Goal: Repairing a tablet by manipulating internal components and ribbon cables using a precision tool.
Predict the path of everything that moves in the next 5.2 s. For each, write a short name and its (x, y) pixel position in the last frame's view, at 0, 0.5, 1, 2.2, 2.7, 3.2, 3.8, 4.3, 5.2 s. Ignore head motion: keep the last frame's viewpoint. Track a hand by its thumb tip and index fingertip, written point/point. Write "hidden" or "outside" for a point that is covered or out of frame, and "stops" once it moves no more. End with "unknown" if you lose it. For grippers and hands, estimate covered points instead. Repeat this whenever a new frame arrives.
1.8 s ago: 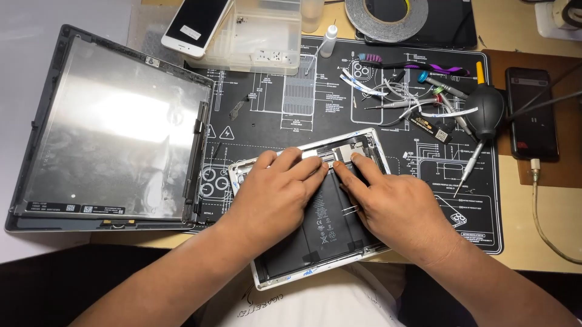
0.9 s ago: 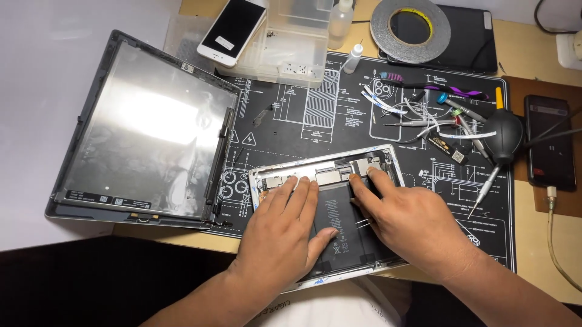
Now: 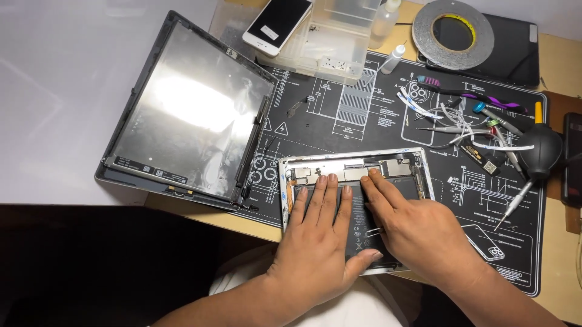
opened tablet body with battery: (358, 213) (358, 213) (358, 213) (358, 213) (358, 213) (361, 214) (355, 216) (403, 233) (380, 200)
black tweezers: (376, 233) (383, 229) (382, 231) (417, 213) (419, 217) hidden hidden (532, 226) hidden
left hand: (380, 253)/(349, 187) (331, 269)/(334, 233) (278, 208)/(304, 179) (344, 266)/(388, 243) (375, 269)/(383, 210) (349, 175)/(354, 147) (345, 187)/(320, 182) (345, 272)/(348, 268) (350, 287)/(361, 257)
right hand: (389, 219)/(367, 181) (380, 213)/(365, 179) (380, 212)/(363, 178) (401, 202)/(376, 171) (397, 201)/(374, 169) (443, 279)/(438, 304) (390, 290)/(368, 281) (474, 206)/(456, 205) (390, 140)/(394, 141)

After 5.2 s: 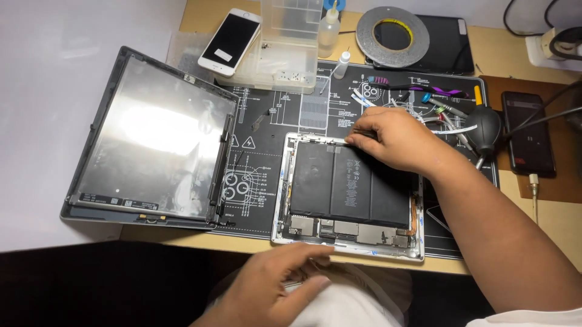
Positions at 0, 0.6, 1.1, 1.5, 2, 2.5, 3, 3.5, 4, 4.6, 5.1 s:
opened tablet body with battery: (350, 196) (350, 193) (344, 192) (326, 182) stops
black tweezers: hidden hidden hidden hidden hidden hidden (428, 169) (426, 187) stops
silver screwdriver with red cap: (410, 120) (410, 120) (410, 120) (410, 120) (410, 120) (410, 120) (410, 120) (422, 102) (436, 80) (404, 94) (359, 46)
left hand: (326, 282)/(335, 252) (283, 195)/(277, 162) (278, 192)/(275, 158) (276, 188)/(261, 158) (288, 191)/(281, 169) (329, 228)/(332, 210) (345, 238)/(335, 215) (340, 241)/(337, 204) (334, 241)/(331, 212) (330, 242)/(327, 216) (327, 242)/(326, 220)
right hand: (350, 139)/(355, 140) (426, 203)/(421, 184) (429, 205)/(417, 183) (412, 197)/(398, 177) (413, 233)/(385, 211) (408, 229)/(383, 213) (430, 183)/(431, 166) (405, 129)/(394, 118) (444, 70)/(452, 61) (393, 64)/(381, 80) (336, 48)/(331, 49)

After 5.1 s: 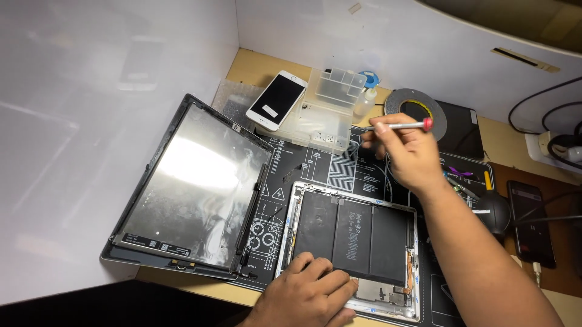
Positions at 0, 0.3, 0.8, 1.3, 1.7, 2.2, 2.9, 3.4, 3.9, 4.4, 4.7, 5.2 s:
silver screwdriver with red cap: (397, 126) (366, 130) (364, 130) (361, 130) (379, 134) (437, 290) (391, 314) (384, 310) (383, 314) (383, 315) (381, 314) (355, 302)
left hand: (353, 308)/(353, 284) (358, 308)/(348, 286) (355, 307)/(349, 286) (353, 306)/(350, 284) (355, 305)/(350, 282) (356, 304)/(344, 278) (337, 302)/(331, 272) stops
right hand: (379, 126)/(372, 124) (352, 134)/(348, 135) (351, 131)/(347, 139) (348, 130)/(345, 140) (365, 135)/(364, 137) (416, 288)/(409, 278) (371, 311)/(365, 296) (364, 306)/(360, 295) (362, 308)/(357, 298) (362, 310)/(358, 298) (361, 307)/(354, 298) (354, 304)/(336, 286)

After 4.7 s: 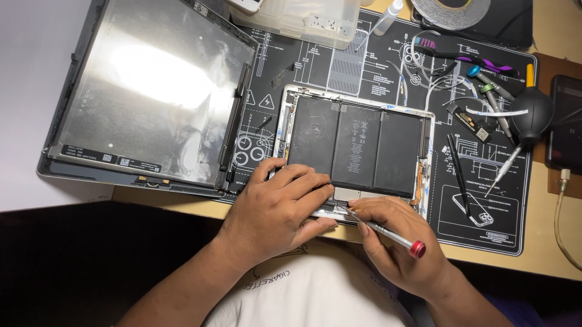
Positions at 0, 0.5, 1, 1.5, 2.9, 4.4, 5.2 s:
silver screwdriver with red cap: (386, 233) (356, 222) (352, 212) (364, 208) (328, 144) (329, 138) (329, 134)
right hand: (363, 226)/(355, 218) (355, 223)/(335, 206) (366, 213)/(361, 202) (366, 206)/(369, 189) (331, 131)/(295, 109) (330, 137)/(297, 111) (333, 133)/(296, 113)

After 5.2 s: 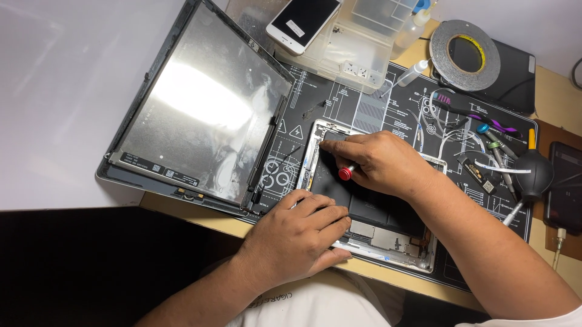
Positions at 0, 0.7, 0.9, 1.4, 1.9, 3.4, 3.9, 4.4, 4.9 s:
opened tablet body with battery: (368, 195) (368, 195) (368, 195) (368, 195) (368, 195) (368, 195) (368, 197) (373, 229) (374, 233)
silver screwdriver with red cap: (351, 168) (350, 168) (349, 167) (352, 167) (351, 167) (354, 175) (399, 154) (440, 196) (482, 146)
left hand: (352, 254)/(346, 222) (353, 253)/(346, 223) (353, 253)/(348, 222) (353, 253)/(347, 223) (354, 253)/(347, 223) (355, 254)/(348, 225) (340, 233)/(334, 252) (317, 240)/(314, 230) (352, 241)/(353, 211)
right hand: (355, 167)/(323, 144) (350, 166)/(322, 145) (348, 166)/(322, 144) (348, 164)/(324, 145) (348, 164)/(323, 145) (352, 171)/(330, 146) (399, 154)/(403, 147) (414, 191)/(449, 210) (477, 130)/(438, 142)

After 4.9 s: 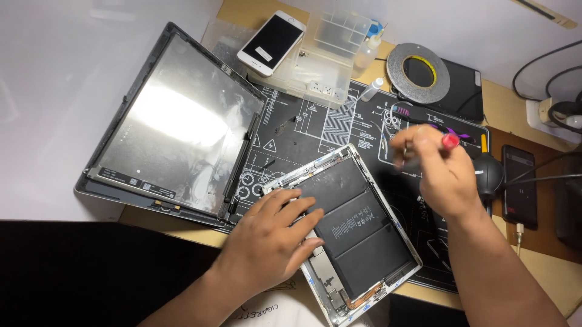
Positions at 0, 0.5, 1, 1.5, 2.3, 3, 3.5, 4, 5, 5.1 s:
silver screwdriver with red cap: (427, 148) (382, 97) (367, 87) (370, 85) (389, 99) (367, 298) (361, 298) (388, 252) (367, 79) (366, 80)
left hand: (321, 241)/(320, 213) (326, 238)/(328, 214) (325, 236)/(327, 212) (324, 237)/(327, 213) (324, 236)/(326, 213) (294, 198)/(302, 183) (313, 213)/(306, 181) (283, 193)/(293, 160) (320, 217)/(316, 186) (320, 216)/(316, 187)
right hand: (421, 134)/(393, 147) (361, 94)/(359, 87) (351, 87)/(347, 89) (354, 87)/(351, 84) (367, 103)/(369, 99) (341, 290)/(336, 282) (342, 286)/(339, 279) (367, 248)/(359, 235) (355, 77)/(354, 86) (355, 77)/(354, 85)

